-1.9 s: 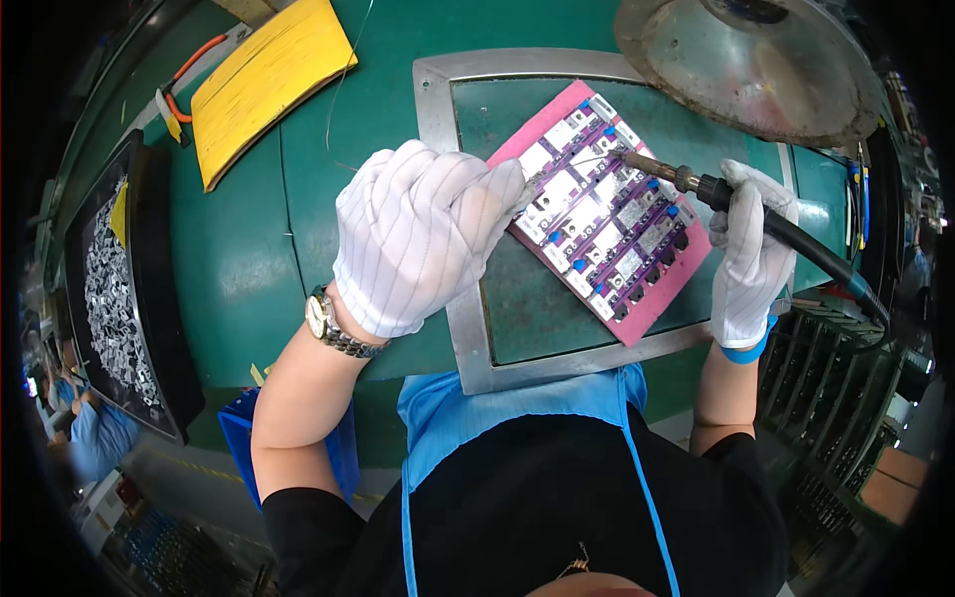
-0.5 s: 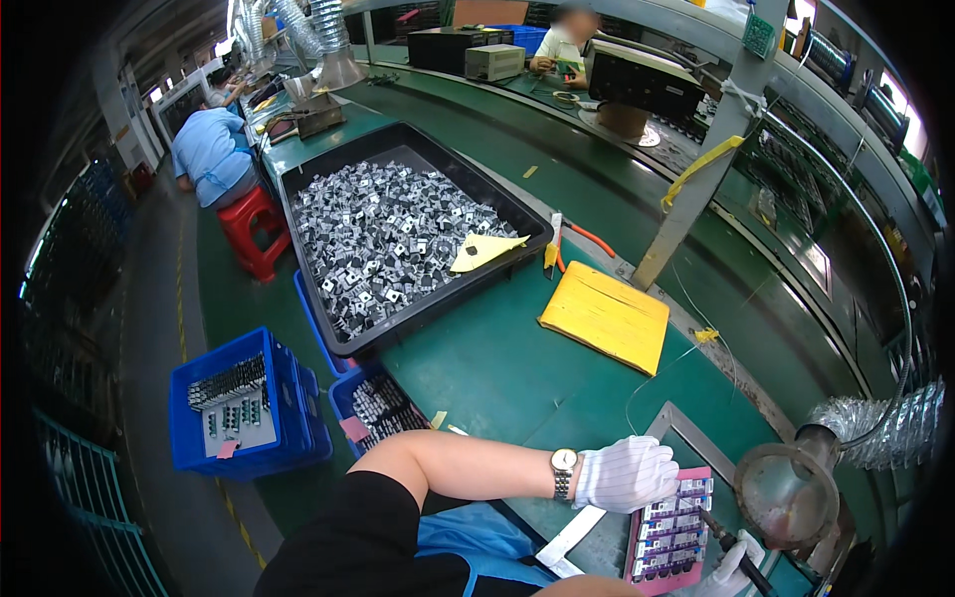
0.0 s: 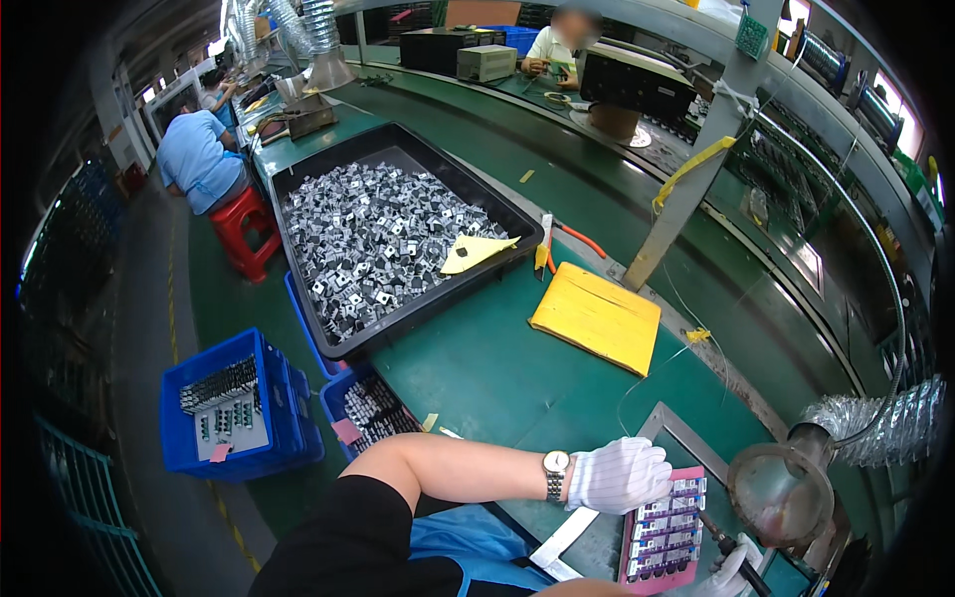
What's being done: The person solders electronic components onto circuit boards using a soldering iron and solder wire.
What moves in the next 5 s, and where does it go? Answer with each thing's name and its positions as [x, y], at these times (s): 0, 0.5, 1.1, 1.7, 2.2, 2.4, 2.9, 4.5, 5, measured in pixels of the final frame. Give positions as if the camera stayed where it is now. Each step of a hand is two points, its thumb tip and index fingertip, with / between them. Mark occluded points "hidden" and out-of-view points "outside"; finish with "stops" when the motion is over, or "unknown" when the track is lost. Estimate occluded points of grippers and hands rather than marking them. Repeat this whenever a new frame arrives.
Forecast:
soldering iron with black handle: [730, 548] [729, 548] [721, 546] [723, 544] [726, 557] [712, 556] [705, 553] [735, 557] [750, 545]
thin solder wire: [624, 403] [644, 446] [667, 496] [671, 496] [668, 495] [668, 495] [665, 495] hidden hidden
left hand: [657, 494]/[651, 486] [642, 483]/[660, 486] [631, 488]/[659, 489] [635, 489]/[663, 488] [634, 486]/[660, 485] [638, 485]/[659, 485] [634, 484]/[656, 487] [639, 484]/[647, 478] [663, 482]/[660, 472]
right hand: [743, 547]/[744, 538] [746, 544]/[743, 533] [738, 545]/[734, 539] [746, 544]/[739, 534] [748, 560]/[742, 551] [730, 562]/[730, 552] [716, 557]/[724, 548] [753, 547]/[757, 530] [764, 543]/[754, 537]

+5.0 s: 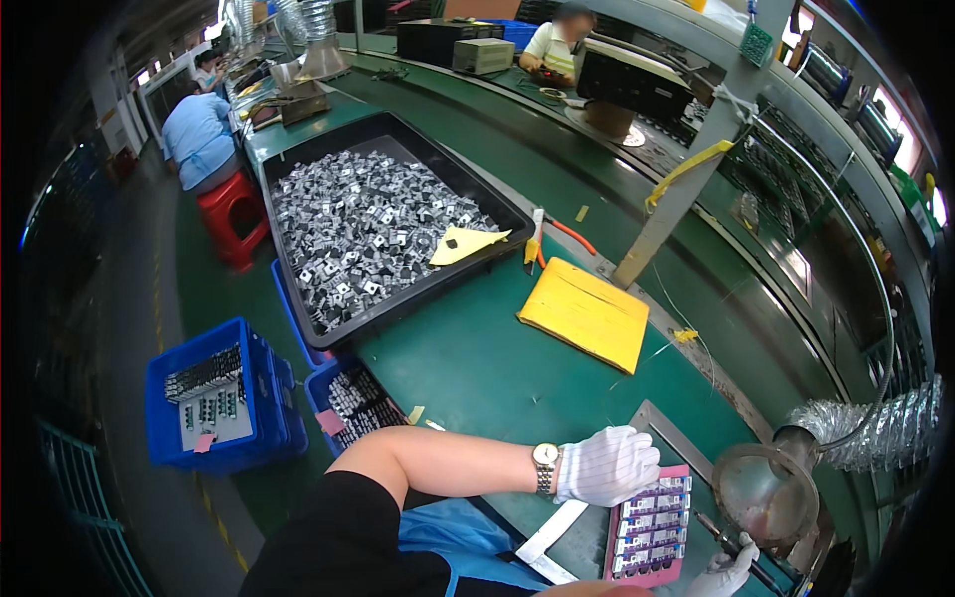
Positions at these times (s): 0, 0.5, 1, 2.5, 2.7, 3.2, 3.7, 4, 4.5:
soldering iron with black handle: [731, 548] [719, 554] [712, 558] [674, 561] [673, 562] [677, 566] [673, 563] [675, 561] [680, 569]
thin solder wire: hidden [605, 402] hidden [643, 495] stops
left hand: [645, 483]/[642, 473] [644, 483]/[640, 474] [639, 488]/[641, 478] [619, 483]/[641, 483] [618, 481]/[643, 485] stops
right hand: [745, 547]/[735, 541] [738, 552]/[733, 541] [733, 553]/[729, 542] [681, 568]/[692, 559] [674, 569]/[690, 561] [680, 574]/[691, 563] [678, 569]/[692, 562] [682, 569]/[691, 559] [685, 574]/[697, 567]

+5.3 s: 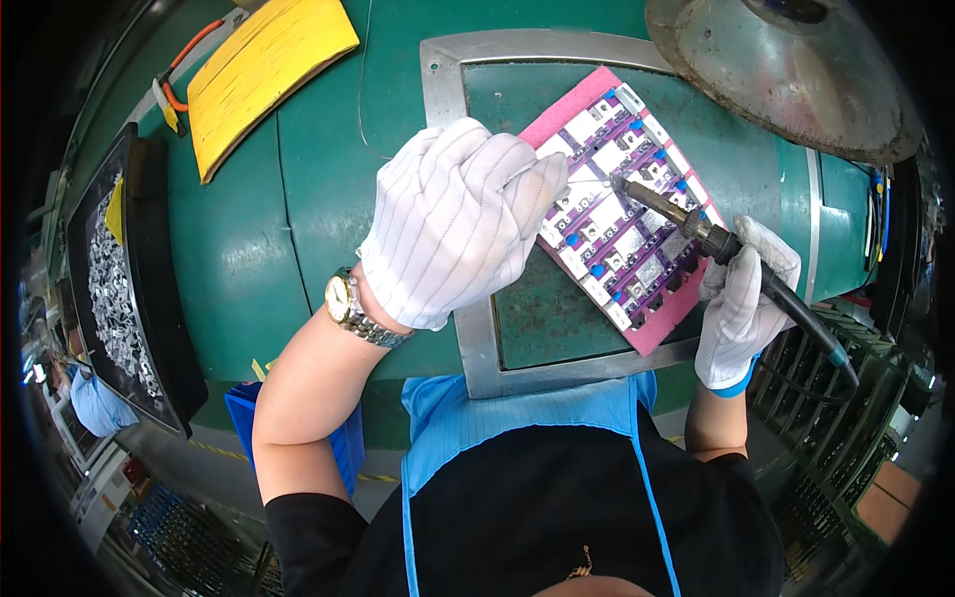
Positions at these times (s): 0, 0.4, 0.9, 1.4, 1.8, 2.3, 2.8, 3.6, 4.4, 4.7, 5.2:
soldering iron with black handle: [722, 245] [742, 253] [723, 244] [718, 235] [853, 297] [805, 239] [740, 183] [698, 223] [733, 252] [857, 306] [830, 278]
thin solder wire: [585, 182] [576, 175] [585, 183] [584, 155] [539, 169] hidden hidden hidden hidden [526, 150] [520, 148]
left hand: [515, 190]/[558, 166] [504, 186]/[547, 161] [523, 189]/[557, 170] [503, 166]/[551, 132] [490, 168]/[529, 134] [551, 172]/[545, 147] [554, 172]/[546, 153] [578, 222]/[592, 199] [480, 172]/[487, 164] [464, 152]/[477, 131] [453, 158]/[451, 142]
right hand: [747, 243]/[742, 215] [766, 255]/[766, 229] [748, 243]/[742, 214] [749, 237]/[745, 208] [861, 302]/[866, 288] [816, 237]/[839, 222] [731, 240]/[753, 209] [676, 207]/[668, 178] [694, 288]/[706, 296] [845, 291]/[864, 282] [854, 293]/[841, 256]

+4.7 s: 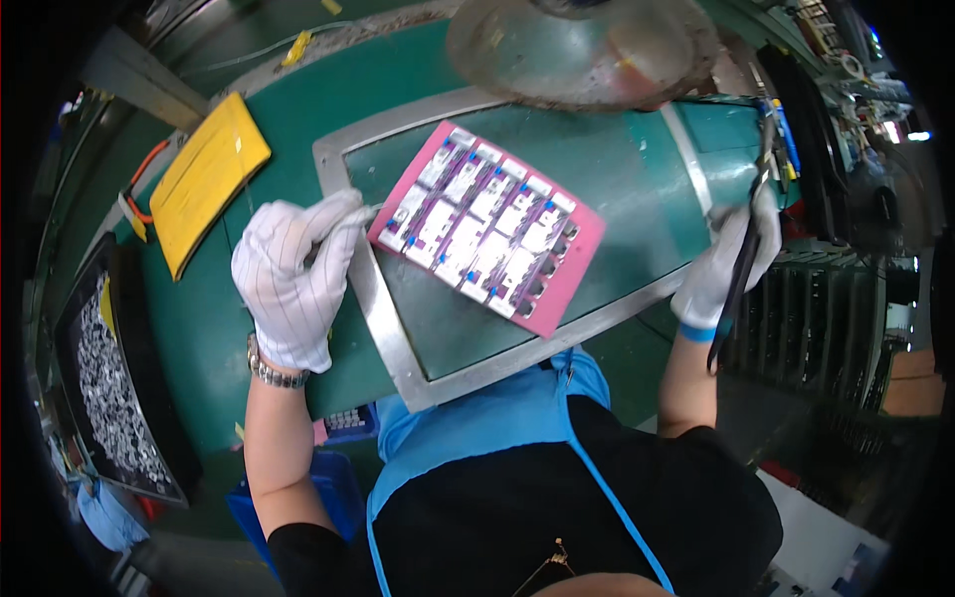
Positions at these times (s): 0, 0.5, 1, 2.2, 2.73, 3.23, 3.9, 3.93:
soldering iron with black handle: [755, 216] [711, 206] [585, 224] [608, 219] [578, 226] stops
thin solder wire: [385, 204] [384, 205] [382, 211] [378, 205] [395, 223] [401, 224] stops
left hand: [345, 219]/[346, 201] [341, 226]/[337, 214] [330, 227]/[329, 220] [342, 223]/[338, 217] [358, 233]/[353, 230] [363, 233]/[360, 231] stops
right hand: [736, 210]/[751, 192] [737, 204]/[716, 182] [611, 215]/[597, 195] [625, 204]/[615, 189] [600, 214]/[587, 198] stops

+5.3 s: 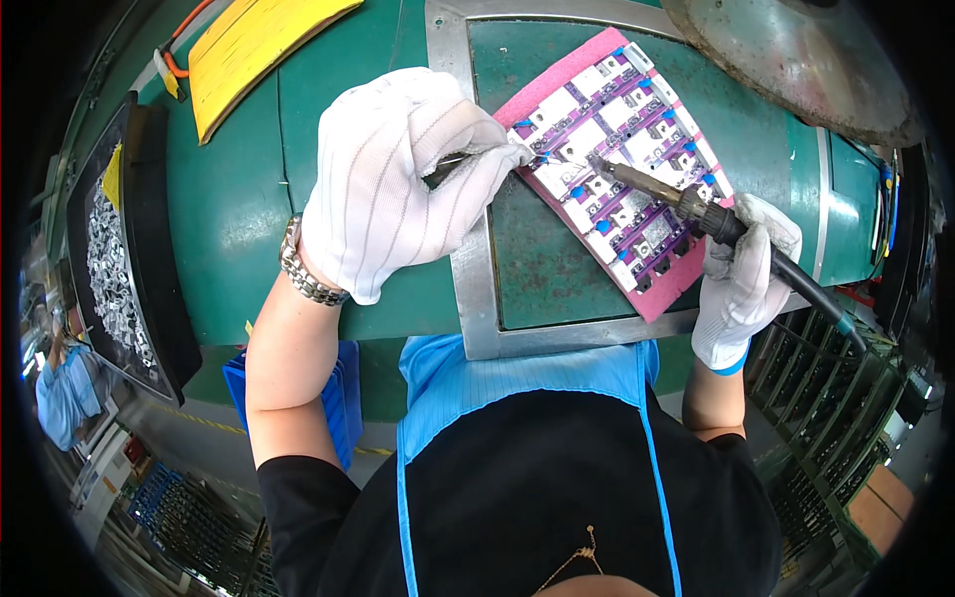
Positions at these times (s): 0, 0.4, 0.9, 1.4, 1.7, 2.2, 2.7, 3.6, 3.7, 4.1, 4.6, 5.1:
soldering iron with black handle: [721, 224] [711, 218] [735, 225] [717, 199] [720, 180] [711, 171] [708, 158] [870, 254] [876, 251] [842, 213] [779, 299] [697, 254]
thin solder wire: [552, 158] [557, 163] [553, 165] [558, 172] [557, 173] [557, 174] [560, 176] [517, 136] [500, 137] hidden hidden hidden
left hand: [489, 152]/[495, 141] [499, 159]/[508, 146] [492, 169]/[507, 151] [513, 172]/[516, 167] [511, 178]/[517, 171] [514, 178]/[517, 168] [521, 187]/[525, 173] [480, 138]/[483, 128] [460, 135]/[462, 130] [552, 146]/[542, 124] [560, 169]/[545, 155] [530, 281]/[542, 263]
right hand: [762, 225]/[747, 199] [744, 215]/[729, 188] [771, 236]/[748, 206] [752, 188]/[729, 167] [710, 198]/[731, 144] [737, 151]/[716, 138] [731, 136]/[709, 128] [890, 272]/[887, 241] [892, 265]/[888, 244] [843, 187]/[855, 172] [755, 293]/[758, 267] [645, 283]/[662, 288]

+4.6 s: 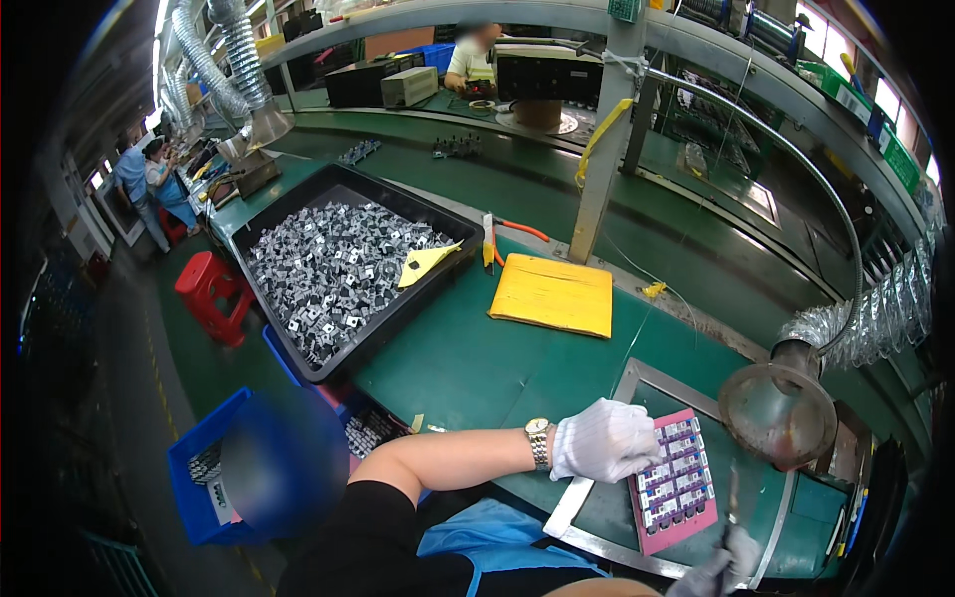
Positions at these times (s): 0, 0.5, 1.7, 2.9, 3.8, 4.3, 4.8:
soldering iron with black handle: [727, 549] [688, 511] [710, 485] [735, 494] stops
left hand: [649, 460]/[648, 451] [622, 493]/[636, 483] [562, 473]/[584, 452] [563, 469]/[564, 459] stops
right hand: [712, 543]/[717, 535] [657, 527]/[668, 523] [732, 470]/[724, 463] [751, 489]/[740, 480] [768, 483]/[754, 480] [756, 493]/[742, 484] [754, 495]/[745, 486]

